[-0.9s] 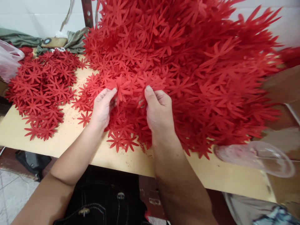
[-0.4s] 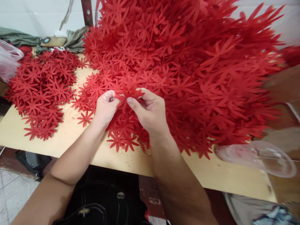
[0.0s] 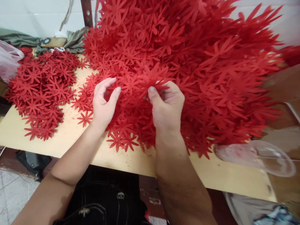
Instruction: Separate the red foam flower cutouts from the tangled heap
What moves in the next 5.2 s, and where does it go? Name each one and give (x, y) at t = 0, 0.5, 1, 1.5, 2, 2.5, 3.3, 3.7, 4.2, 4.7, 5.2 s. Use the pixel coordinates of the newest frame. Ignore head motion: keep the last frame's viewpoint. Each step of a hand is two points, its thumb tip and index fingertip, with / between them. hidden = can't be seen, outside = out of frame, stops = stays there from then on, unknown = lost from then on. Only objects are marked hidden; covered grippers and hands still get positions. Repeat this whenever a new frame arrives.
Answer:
red foam flower cutout: (151, 83) (129, 93) (123, 88) (126, 90) (129, 96) hidden hidden hidden hidden hidden hidden
small pile of red foam flowers: (43, 91) (43, 91) (43, 91) (43, 91) (43, 91) (43, 91) (43, 91) (48, 92) (49, 87) (45, 86) (39, 90)
left hand: (119, 89)/(115, 81) (128, 93)/(125, 91) (120, 87)/(113, 87) (123, 90)/(117, 84) (127, 94)/(123, 90) (130, 97)/(125, 93) (93, 103)/(99, 101) (57, 135)/(47, 122) (53, 123)/(43, 110) (52, 122)/(45, 109) (40, 122)/(35, 112)
right hand: (148, 86)/(149, 88) (136, 93)/(138, 106) (135, 91)/(140, 97) (137, 91)/(146, 101) (152, 87)/(154, 88) (142, 96)/(152, 77) unknown

